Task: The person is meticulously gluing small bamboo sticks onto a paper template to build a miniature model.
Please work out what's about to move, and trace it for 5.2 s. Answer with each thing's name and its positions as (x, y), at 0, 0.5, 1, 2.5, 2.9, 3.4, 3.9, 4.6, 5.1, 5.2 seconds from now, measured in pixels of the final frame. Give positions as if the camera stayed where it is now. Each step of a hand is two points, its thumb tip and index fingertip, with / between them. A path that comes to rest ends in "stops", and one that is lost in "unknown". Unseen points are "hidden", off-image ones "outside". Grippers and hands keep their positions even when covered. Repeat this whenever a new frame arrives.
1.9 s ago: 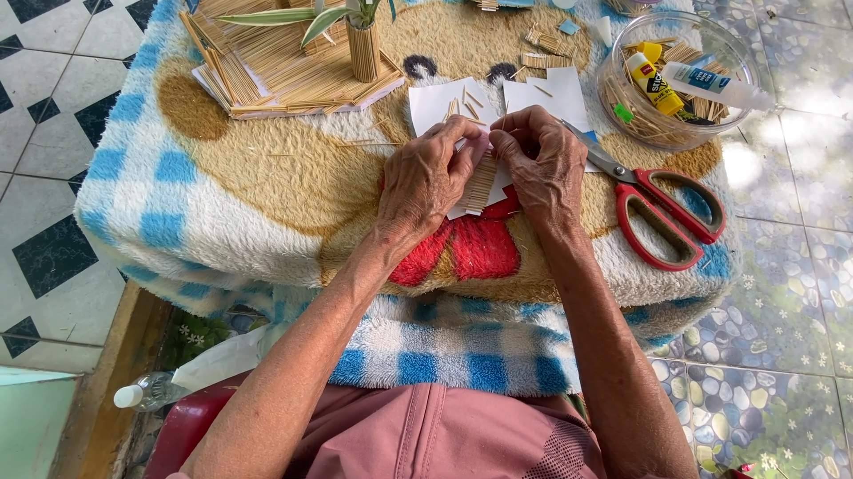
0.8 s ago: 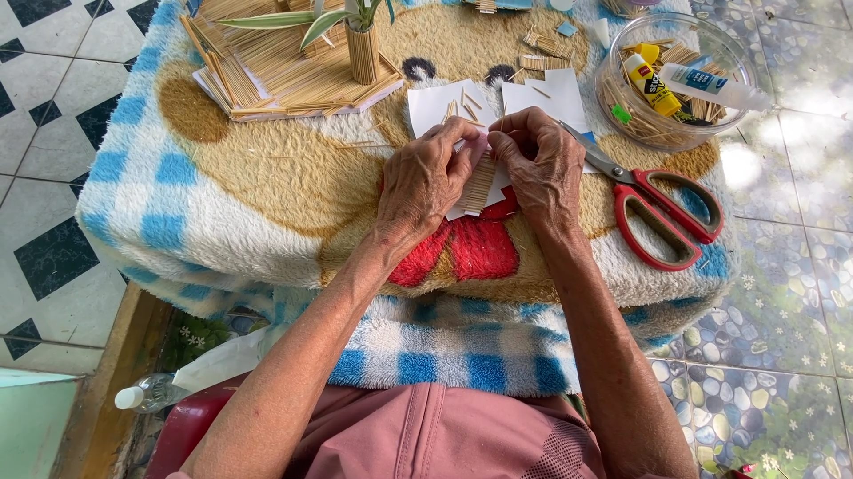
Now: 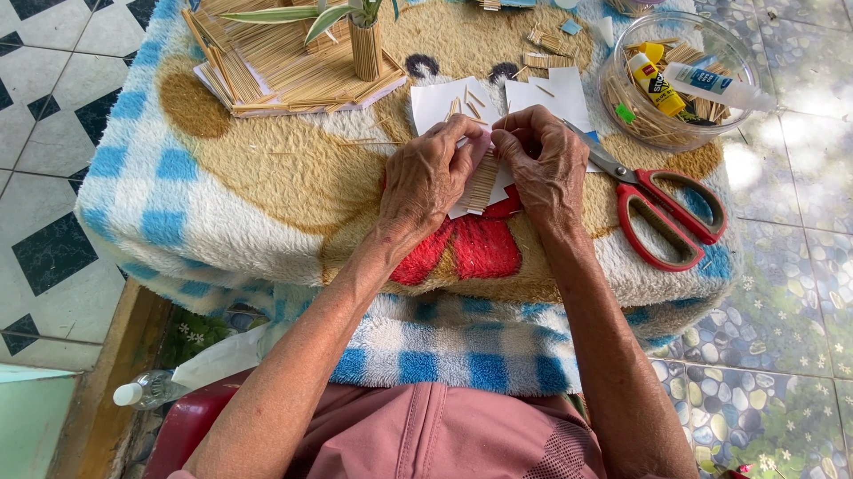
left hand: (468, 146)/(477, 143) (465, 144)/(477, 143) (464, 146)/(476, 144) (463, 145)/(474, 143) (463, 145)/(475, 143) (464, 144)/(475, 143) (464, 142)/(474, 142) (485, 161)/(483, 141) (478, 156)/(477, 134) (482, 153)/(476, 133)
right hand: (493, 125)/(498, 125) (494, 126)/(499, 126) (493, 126)/(498, 126) (493, 125)/(498, 126) (492, 126)/(497, 126) (494, 125)/(498, 125) (498, 123)/(501, 125) (511, 121)/(510, 123) stops

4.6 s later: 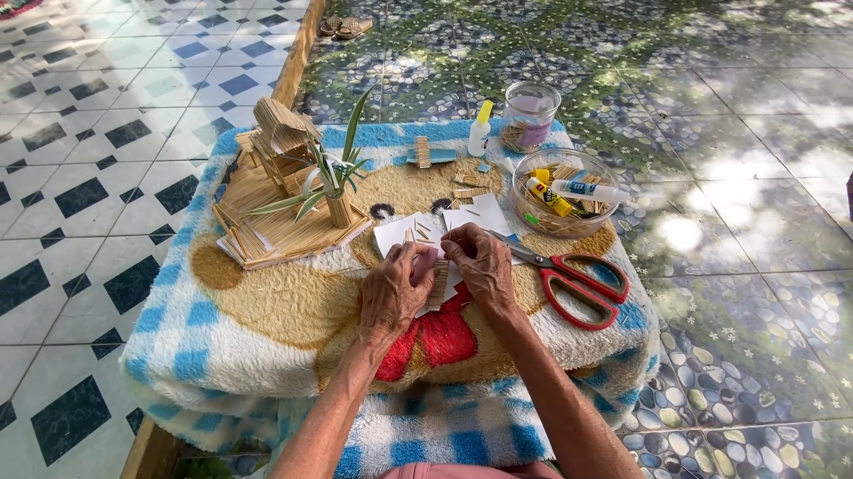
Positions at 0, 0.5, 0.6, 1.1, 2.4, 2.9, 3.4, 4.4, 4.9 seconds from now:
pink sandpaper strip: (425, 261) (424, 256) (423, 256) (423, 254) (405, 247) (406, 245) stops
left hand: (432, 270)/(428, 256) (426, 267)/(423, 252) (428, 264)/(422, 251) (415, 254)/(416, 247) (402, 261)/(398, 251) (417, 263)/(410, 267) (402, 261)/(406, 261) (411, 267)/(404, 269) (406, 261)/(397, 265)

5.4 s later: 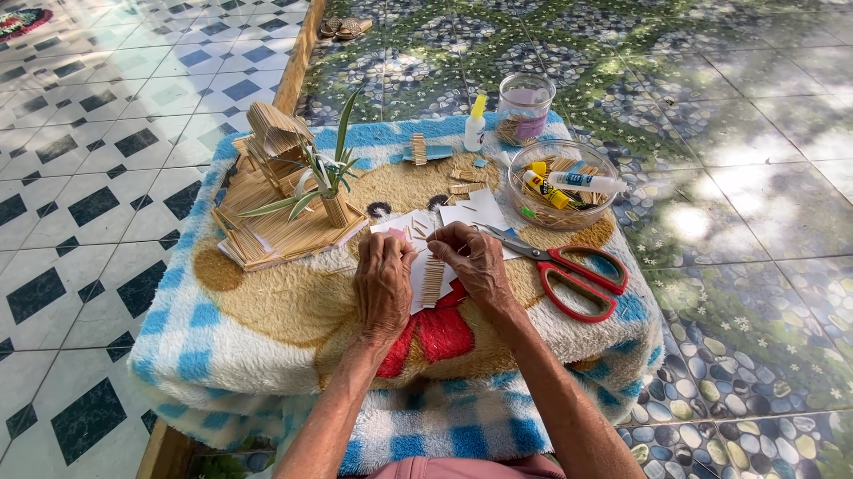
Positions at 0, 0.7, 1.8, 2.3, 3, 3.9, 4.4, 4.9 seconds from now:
left hand: (419, 249)/(406, 262) (425, 254)/(416, 256) (420, 246)/(422, 243) (425, 248)/(428, 240) (398, 269)/(415, 267) (418, 267)/(420, 258) (407, 220)/(405, 227) (409, 243)/(404, 244)
right hand: (426, 241)/(428, 242) (420, 245)/(425, 251) (421, 242)/(419, 244) (425, 242)/(424, 250) (442, 267)/(445, 266) (440, 265)/(441, 267) (436, 241)/(439, 237) (439, 240)/(442, 235)

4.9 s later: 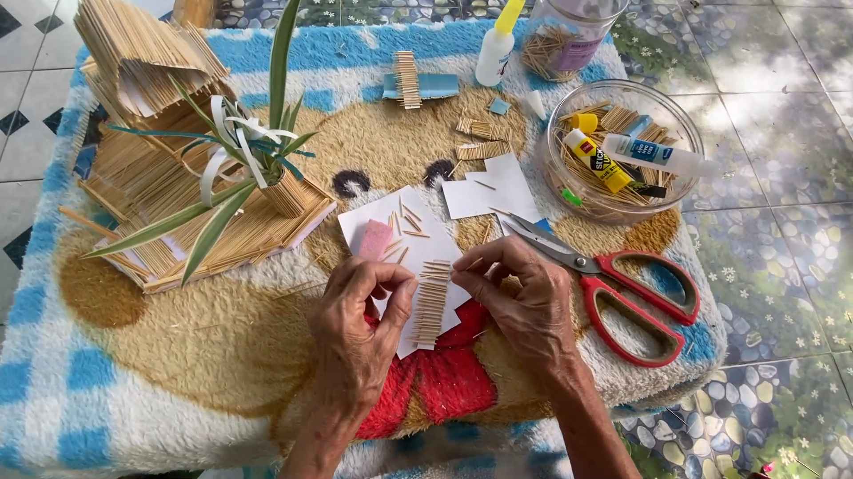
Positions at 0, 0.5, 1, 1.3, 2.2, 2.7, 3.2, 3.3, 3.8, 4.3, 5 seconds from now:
left hand: (408, 279)/(401, 284) (412, 290)/(405, 292) (414, 291)/(409, 292) (415, 292)/(410, 294) (410, 291)/(409, 296) (412, 293)/(410, 296) (412, 292)/(411, 296) (413, 290)/(411, 294) (420, 284)/(420, 292) (434, 284)/(427, 288) (425, 277)/(422, 281)

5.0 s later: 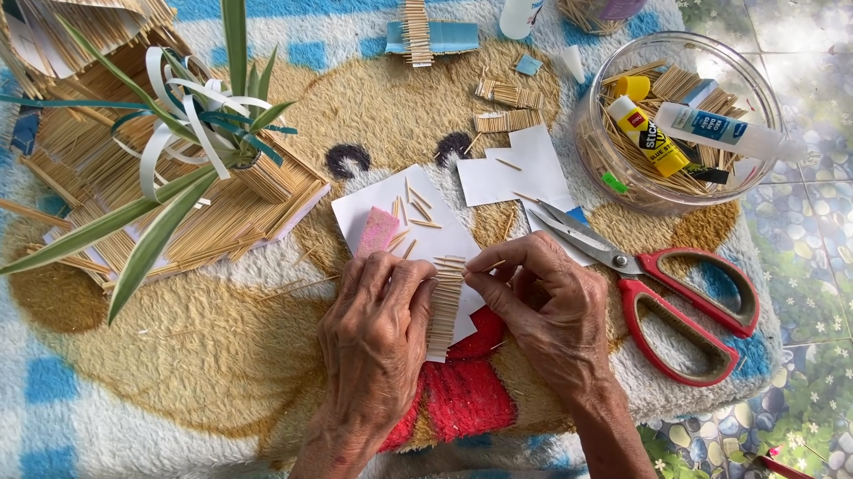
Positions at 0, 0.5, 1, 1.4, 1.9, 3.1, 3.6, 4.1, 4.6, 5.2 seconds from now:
pink sandpaper strip: (377, 233) (377, 233) (377, 233) (377, 233) (377, 233) (377, 233) (377, 233) (377, 233) (386, 240) (455, 277)
left hand: (433, 269)/(429, 275) (395, 293)/(428, 277) (411, 296)/(438, 282) (409, 297)/(437, 279) (408, 294)/(436, 278) (414, 294)/(442, 276) (415, 295)/(444, 277) (392, 278)/(393, 258) (370, 283)/(386, 256) (425, 314)/(439, 280)
right hand: (471, 274)/(478, 270) (471, 273)/(477, 268) (473, 270)/(480, 267) (473, 272)/(479, 266) (473, 273)/(479, 268) (472, 272)/(478, 266) (473, 271)/(481, 267) (476, 268)/(488, 266) (482, 267)/(490, 265) (495, 258)/(508, 256)

